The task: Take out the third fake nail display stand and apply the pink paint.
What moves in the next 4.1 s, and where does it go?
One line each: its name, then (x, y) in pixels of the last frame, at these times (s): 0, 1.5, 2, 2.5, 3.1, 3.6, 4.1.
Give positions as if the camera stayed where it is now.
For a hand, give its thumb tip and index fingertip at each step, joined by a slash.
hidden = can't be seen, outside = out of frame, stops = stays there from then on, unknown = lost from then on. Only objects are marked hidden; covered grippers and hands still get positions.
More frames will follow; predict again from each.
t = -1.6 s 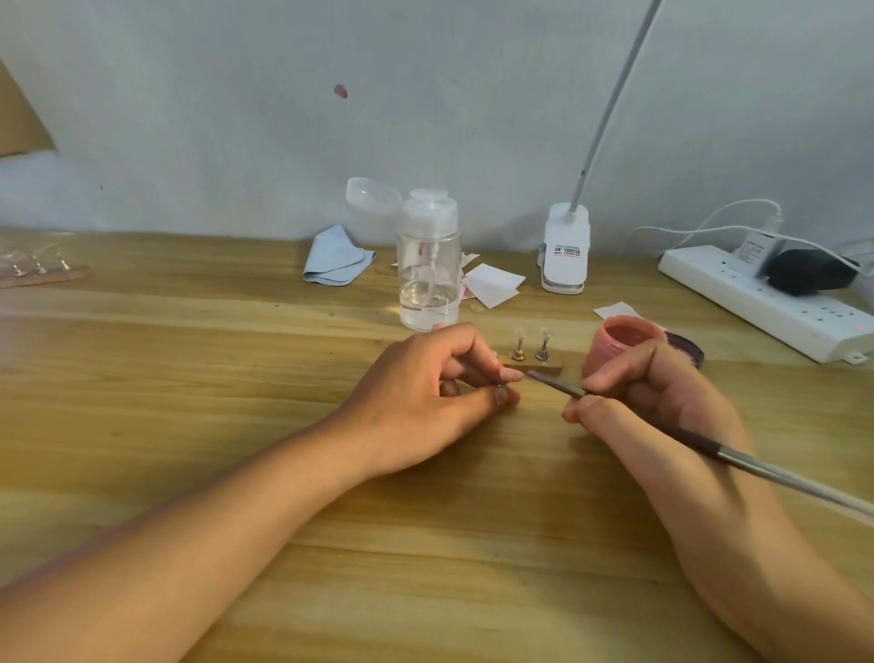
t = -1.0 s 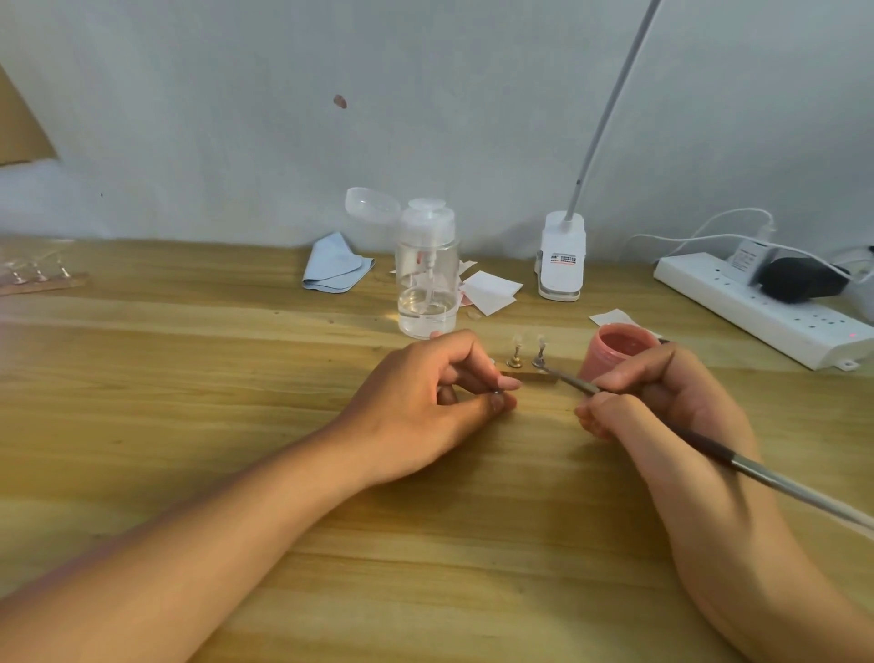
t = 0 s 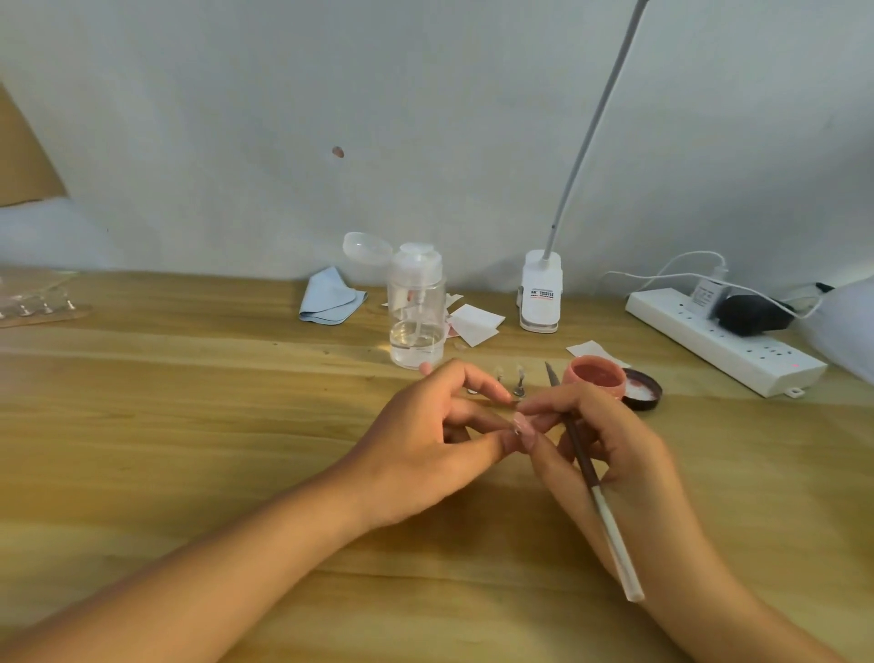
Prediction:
nail art brush: (591, 478) (573, 479) (564, 481) (711, 459) (710, 439) (660, 448) (651, 449)
wooden base strip with nail stands: (489, 401) (515, 434) (515, 442) (494, 424) (490, 415) (486, 418) (485, 421)
metal nail stand with pink fake nail: (522, 428) (524, 430) (524, 438) (492, 415) (492, 407) stops
metal nail stand with clear fake nail: (498, 375) hidden (550, 446) (519, 417) (513, 407) stops
left hand: (526, 435)/(515, 403) (474, 434)/(481, 417) (472, 437)/(486, 419) (454, 434)/(461, 402) (455, 434)/(457, 404) (458, 441)/(458, 411) (457, 440)/(459, 412)
right hand: (514, 434)/(516, 413) (523, 448)/(522, 436) (521, 451)/(521, 434) (648, 358)/(607, 342) (618, 375)/(642, 378) (566, 424)/(582, 436) (558, 425)/(578, 437)

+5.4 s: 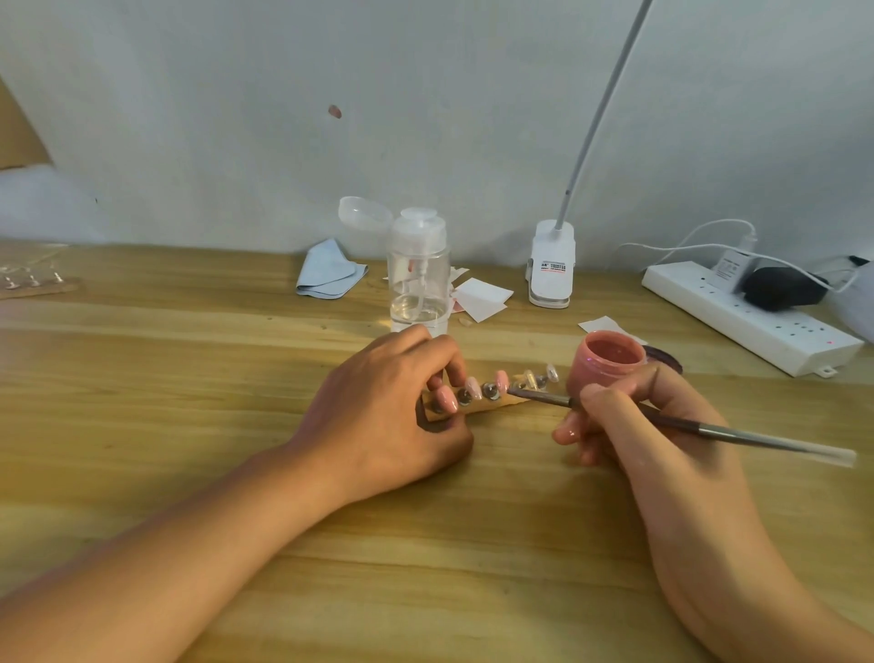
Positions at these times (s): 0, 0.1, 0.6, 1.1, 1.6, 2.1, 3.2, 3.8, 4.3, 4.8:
nail art brush: (684, 425) (672, 426) (684, 428) (725, 445) (664, 436) (763, 386) (697, 346) (705, 439) (693, 441) (692, 441)
wooden base strip with nail stands: (492, 401) (491, 400) (491, 401) (509, 381) (519, 389) (508, 413) (521, 405) (508, 407) stops
metal nail stand with pink fake nail: (497, 385) (496, 385) (497, 386) (508, 371) (521, 382) (510, 401) (531, 401) (512, 393) stops
metal nail stand with clear fake nail: (526, 380) (525, 380) (525, 380) (540, 370) (555, 385) (539, 405) (559, 406) (540, 401) stops
left hand: (460, 421)/(464, 392) (462, 421)/(462, 390) (462, 420)/(464, 392) (463, 396)/(469, 374) (470, 397)/(480, 374) (471, 425)/(487, 382) (477, 407)/(493, 386) (471, 417)/(484, 396) stops
right hand: (583, 390)/(600, 416) (575, 389)/(593, 417) (582, 393)/(599, 417) (657, 347)/(659, 335) (588, 394)/(592, 338) (685, 352)/(704, 355) (632, 329)/(653, 325) (586, 391)/(585, 392) (579, 399)/(593, 415) (577, 394)/(590, 413)

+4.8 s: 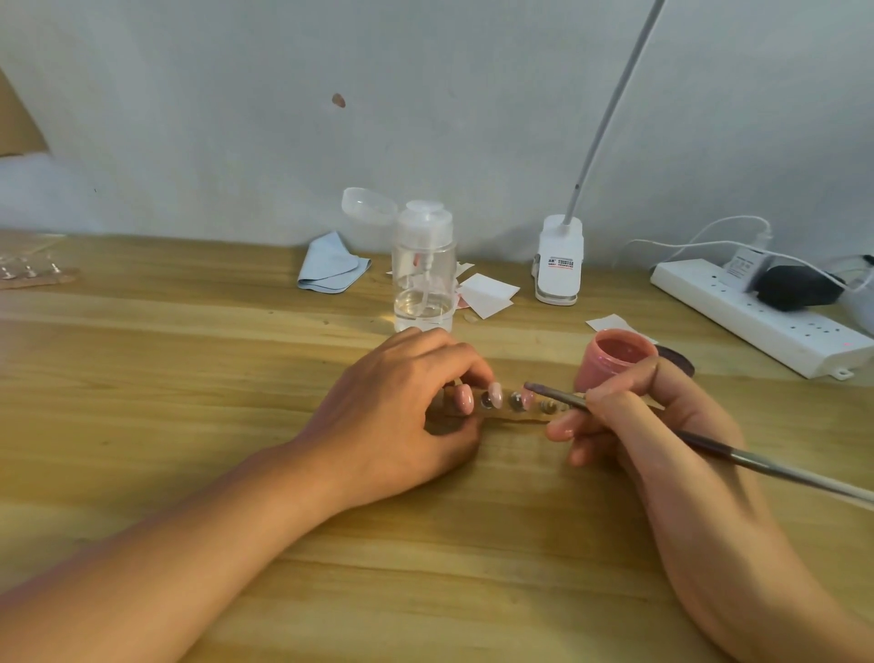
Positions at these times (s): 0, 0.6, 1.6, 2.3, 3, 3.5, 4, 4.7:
nail art brush: (710, 446) (721, 441) (711, 437) (705, 445) (783, 372) (716, 357) (715, 409) (701, 412)
right hand: (589, 395)/(602, 415) (610, 384)/(622, 400) (600, 385)/(615, 404) (587, 407)/(614, 424) (700, 332)/(676, 312) (654, 328)/(660, 347) (605, 380)/(617, 392) (589, 393)/(609, 410)

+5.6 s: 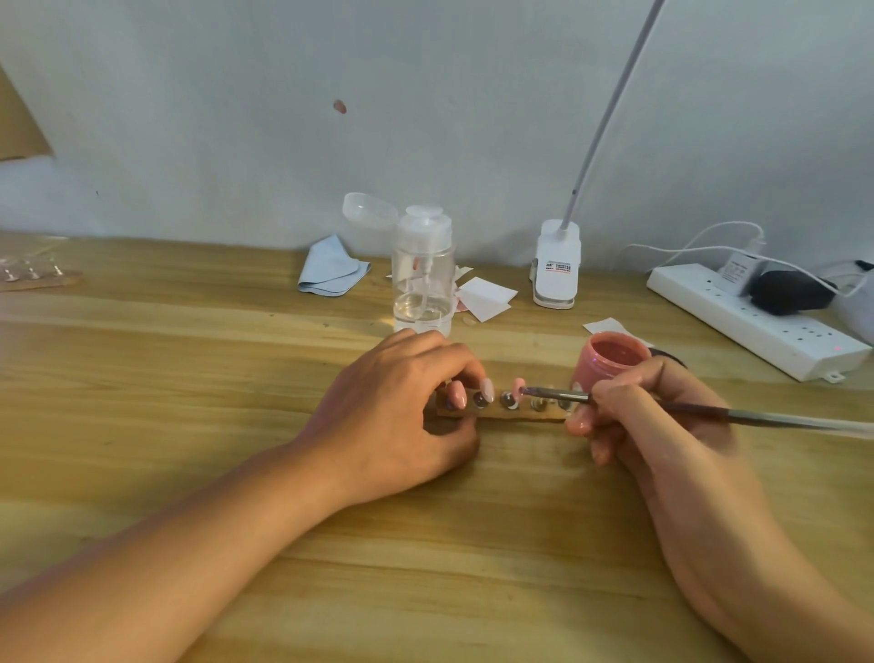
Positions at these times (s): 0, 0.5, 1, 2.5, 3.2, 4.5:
nail art brush: (699, 411) (768, 422) (644, 446) (794, 351) (722, 344) (683, 450)
wooden base strip with nail stands: (509, 409) (507, 406) (524, 409) (506, 380) stops
metal nail stand with pink fake nail: (515, 394) (509, 391) (521, 398) (459, 345) stops
metal nail stand with clear fake nail: (539, 402) (538, 397) (554, 403) (509, 400) (511, 407) (507, 412)
left hand: (472, 418)/(485, 397) (466, 418)/(479, 395) (471, 422)/(488, 401) (510, 413)/(519, 410) (511, 421)/(518, 415) (503, 426)/(511, 421)
right hand: (592, 388)/(607, 405) (683, 322)/(662, 311) (563, 429)/(570, 385) (709, 316)/(659, 307) (642, 346)/(637, 352) (558, 399)/(572, 407)

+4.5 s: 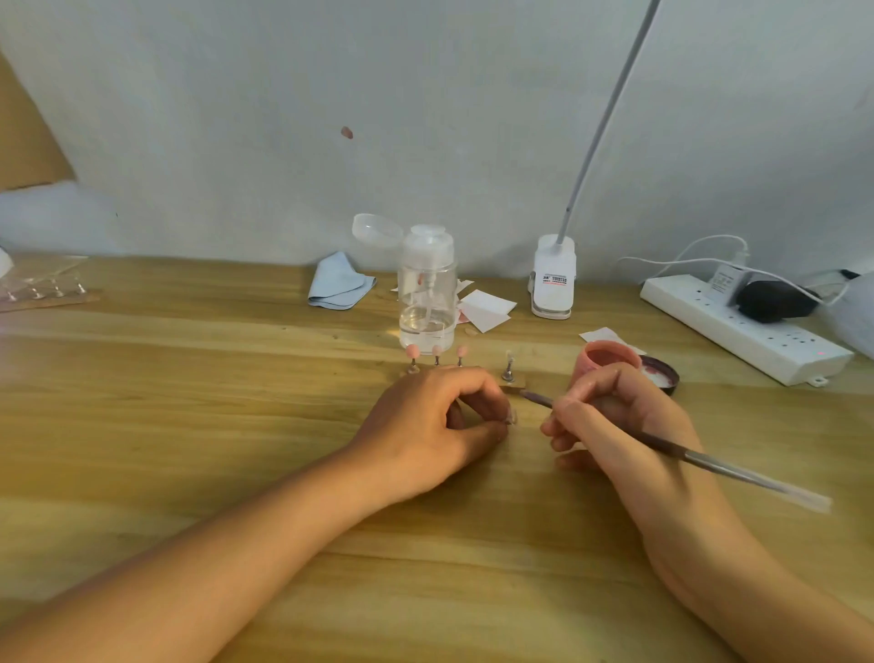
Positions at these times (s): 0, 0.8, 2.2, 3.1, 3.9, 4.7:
nail art brush: (669, 448) (658, 450) (657, 452) (699, 431) (683, 420) (687, 419)
right hand: (554, 403)/(567, 411) (543, 417)/(563, 428) (538, 417)/(561, 428) (574, 404)/(593, 409) (564, 416)/(584, 421) (565, 419)/(584, 422)

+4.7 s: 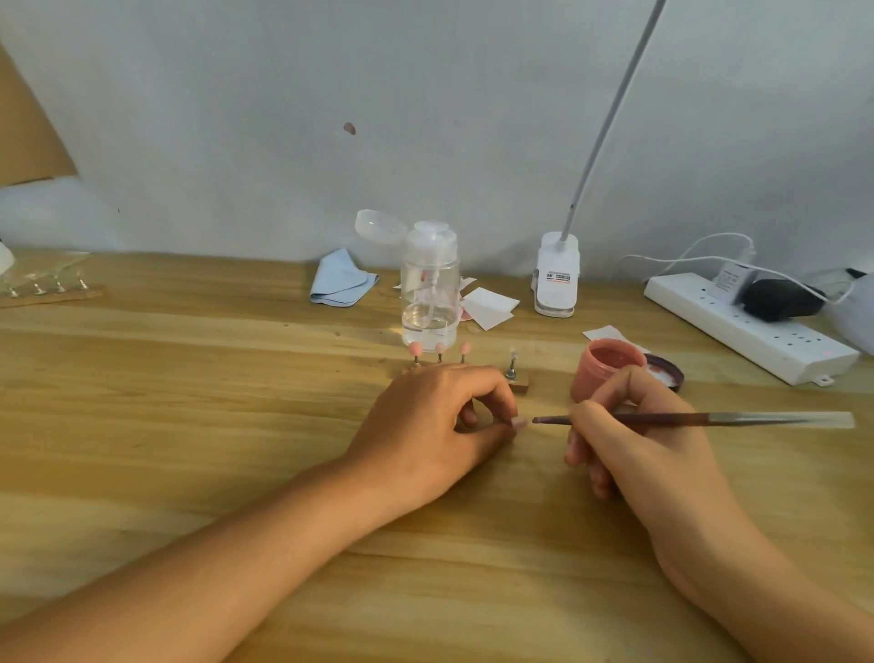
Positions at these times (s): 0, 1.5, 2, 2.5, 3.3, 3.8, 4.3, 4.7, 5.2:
nail art brush: (692, 418) (740, 420) (721, 409) (723, 404) (664, 446) (675, 441) (703, 437) (699, 420) (674, 429)
right hand: (569, 417)/(588, 421) (627, 355)/(635, 350) (643, 372)/(651, 377) (651, 363)/(657, 374) (558, 411)/(569, 419) (566, 403)/(583, 416) (589, 397)/(599, 415) (588, 397)/(605, 410) (564, 407)/(586, 421)

